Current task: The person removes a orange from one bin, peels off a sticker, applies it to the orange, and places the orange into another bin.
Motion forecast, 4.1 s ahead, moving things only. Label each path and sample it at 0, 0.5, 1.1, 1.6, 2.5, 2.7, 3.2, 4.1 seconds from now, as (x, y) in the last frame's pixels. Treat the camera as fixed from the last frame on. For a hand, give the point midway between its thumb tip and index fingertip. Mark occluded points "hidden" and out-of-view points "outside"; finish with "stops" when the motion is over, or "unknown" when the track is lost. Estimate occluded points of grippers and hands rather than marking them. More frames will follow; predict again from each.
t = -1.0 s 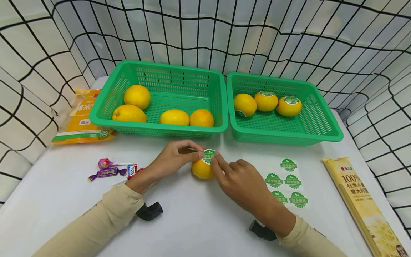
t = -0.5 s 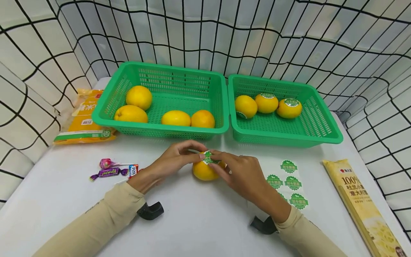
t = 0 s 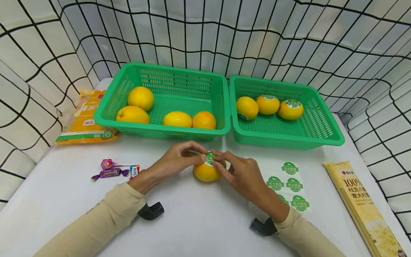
orange with a green sticker: (207, 168) (210, 167) (209, 167) (209, 168) (210, 169) (210, 170) (253, 178) (273, 160)
left hand: (198, 155) (202, 157) (200, 154) (197, 156) (198, 158) (200, 159) (246, 131) (237, 98)
right hand: (207, 163) (209, 156) (208, 157) (203, 160) (198, 166) (200, 169) (243, 176) (262, 158)

